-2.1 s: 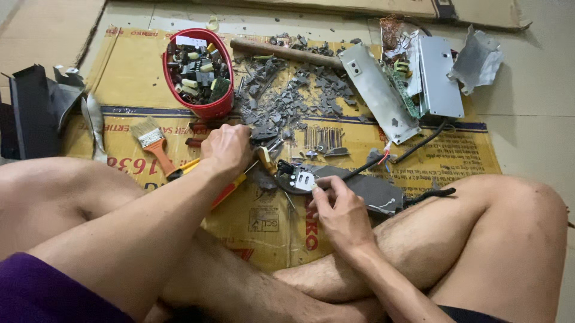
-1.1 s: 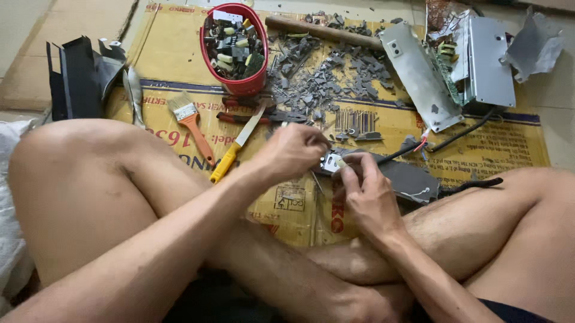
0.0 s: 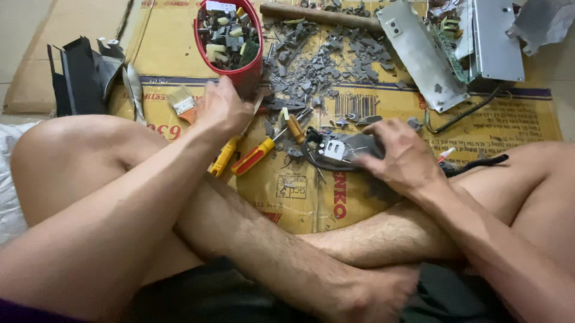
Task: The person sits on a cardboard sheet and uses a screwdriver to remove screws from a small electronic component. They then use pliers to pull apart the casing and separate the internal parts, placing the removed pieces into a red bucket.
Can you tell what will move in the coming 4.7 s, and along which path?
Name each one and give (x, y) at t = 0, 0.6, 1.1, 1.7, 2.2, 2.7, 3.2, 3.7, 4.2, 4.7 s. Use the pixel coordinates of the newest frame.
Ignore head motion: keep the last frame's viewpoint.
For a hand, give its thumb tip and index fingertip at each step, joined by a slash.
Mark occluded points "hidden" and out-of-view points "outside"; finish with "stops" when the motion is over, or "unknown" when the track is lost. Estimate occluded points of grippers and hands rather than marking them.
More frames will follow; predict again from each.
amber-handled screwdriver: (302, 141) (302, 141) (302, 141) (272, 140) (289, 145) (306, 151) hidden hidden hidden hidden
yellow and black cutters: (221, 154) hidden hidden hidden (217, 143) stops
left hand: (248, 110)/(233, 95) (259, 146)/(253, 144) (246, 134)/(251, 136) (255, 146)/(249, 148) (300, 160)/(297, 165) (298, 153)/(301, 160) (307, 173)/(308, 177) (342, 164)/(344, 175) (299, 159)/(308, 163) (310, 164)/(318, 158)
right hand: (357, 160)/(366, 134) (342, 155)/(356, 131) (343, 155)/(355, 129) (342, 160)/(363, 137) (336, 172)/(356, 138) (334, 170)/(349, 139) (337, 169)/(349, 138) (354, 157)/(356, 142) (332, 168)/(348, 135) (332, 166)/(348, 134)

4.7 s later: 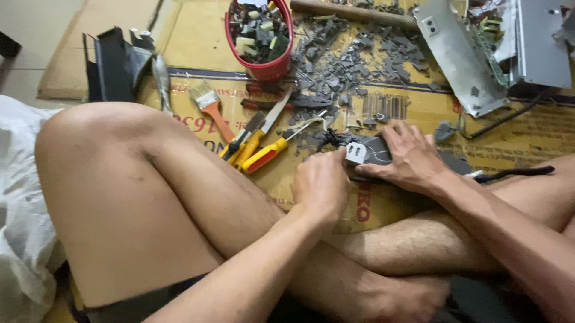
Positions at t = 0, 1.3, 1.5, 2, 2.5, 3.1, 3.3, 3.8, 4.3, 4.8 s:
left hand: (338, 164)/(347, 158) (332, 162)/(335, 167) (335, 155)/(331, 156) (331, 145)/(326, 156) (350, 138)/(346, 149) (372, 167)/(361, 167) (343, 162)/(340, 164) (326, 160)/(327, 155) (312, 158)/(323, 159) (344, 168)/(334, 168)
right hand: (360, 167)/(378, 135) (353, 164)/(369, 136) (355, 164)/(367, 136) (354, 166)/(367, 134) (362, 168)/(370, 139) (370, 161)/(371, 138) (359, 163)/(370, 137) (356, 165)/(375, 137) (351, 161)/(370, 135) (358, 162)/(372, 137)

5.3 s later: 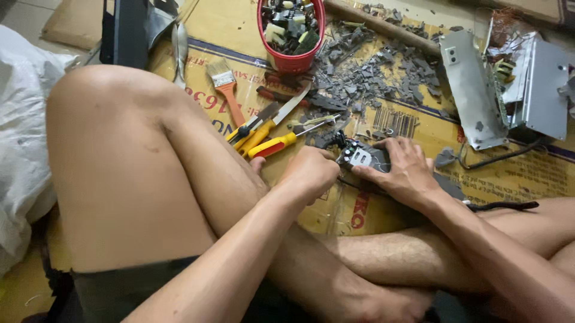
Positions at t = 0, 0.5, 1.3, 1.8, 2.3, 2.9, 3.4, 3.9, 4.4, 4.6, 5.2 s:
left hand: (336, 175)/(346, 169) (343, 160)/(336, 164) (330, 171)/(331, 179) (339, 161)/(331, 166) (333, 164)/(341, 170) (345, 162)/(347, 169) (350, 163)/(350, 172) (333, 167)/(335, 169) (337, 163)/(340, 169) (332, 159)/(335, 159) (330, 170)/(335, 173)

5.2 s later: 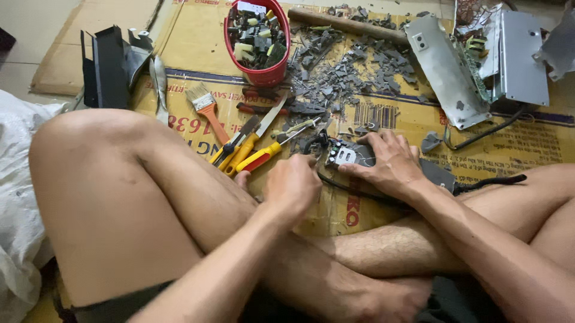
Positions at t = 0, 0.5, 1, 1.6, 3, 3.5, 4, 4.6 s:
left hand: (315, 173)/(321, 175) (319, 152)/(324, 155) (328, 144)/(326, 147) (326, 150)/(334, 153) (336, 141)/(325, 144) (333, 138)/(327, 142) (339, 135)/(334, 138) (359, 128)/(354, 127)

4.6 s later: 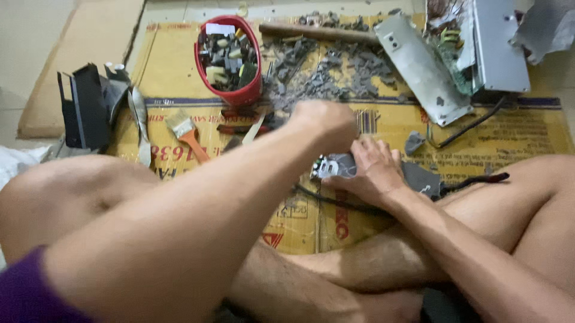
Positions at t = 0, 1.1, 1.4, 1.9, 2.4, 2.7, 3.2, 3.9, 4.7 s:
dark grey power adapter with metal plate and black cable: (377, 172) (376, 174) (374, 174) (371, 179) (376, 177) (377, 182) (373, 182) (367, 190) (369, 187)
left hand: (338, 139)/(333, 138) (317, 143)/(313, 148) (304, 156)/(296, 165) (319, 144)/(307, 148) (328, 152)/(324, 157) (320, 158)/(319, 166) (316, 175)/(314, 171) (312, 189)/(312, 188) (304, 183)/(306, 186)
right hand: (333, 178)/(348, 154) (331, 180)/(346, 153) (325, 161)/(343, 153) (329, 183)/(348, 157) (333, 187)/(347, 155) (330, 131)/(328, 137) (301, 145)/(313, 152) (302, 147)/(319, 157) (321, 167)/(313, 154)

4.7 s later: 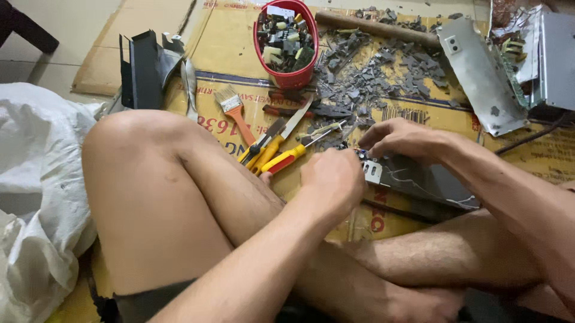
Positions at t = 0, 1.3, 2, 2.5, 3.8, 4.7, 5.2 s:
dark grey power adapter with metal plate and black cable: (420, 181) (419, 179) (419, 179) (412, 199) (429, 193) (424, 195) (423, 194)
dark grey plastic casing shard: hidden (380, 124) (393, 132) (424, 146) stops
left hand: (350, 170)/(349, 174) (344, 156)/(346, 157) (361, 165)/(363, 167) (368, 173)/(357, 180) (369, 158)/(363, 163) (368, 191)/(364, 195) (361, 187)/(365, 179)
right hand: (367, 157)/(358, 144) (372, 134)/(370, 127) (378, 147)/(381, 145) (367, 201)/(361, 174) (370, 207)/(384, 169) (355, 153)/(372, 173) (355, 157)/(365, 167)

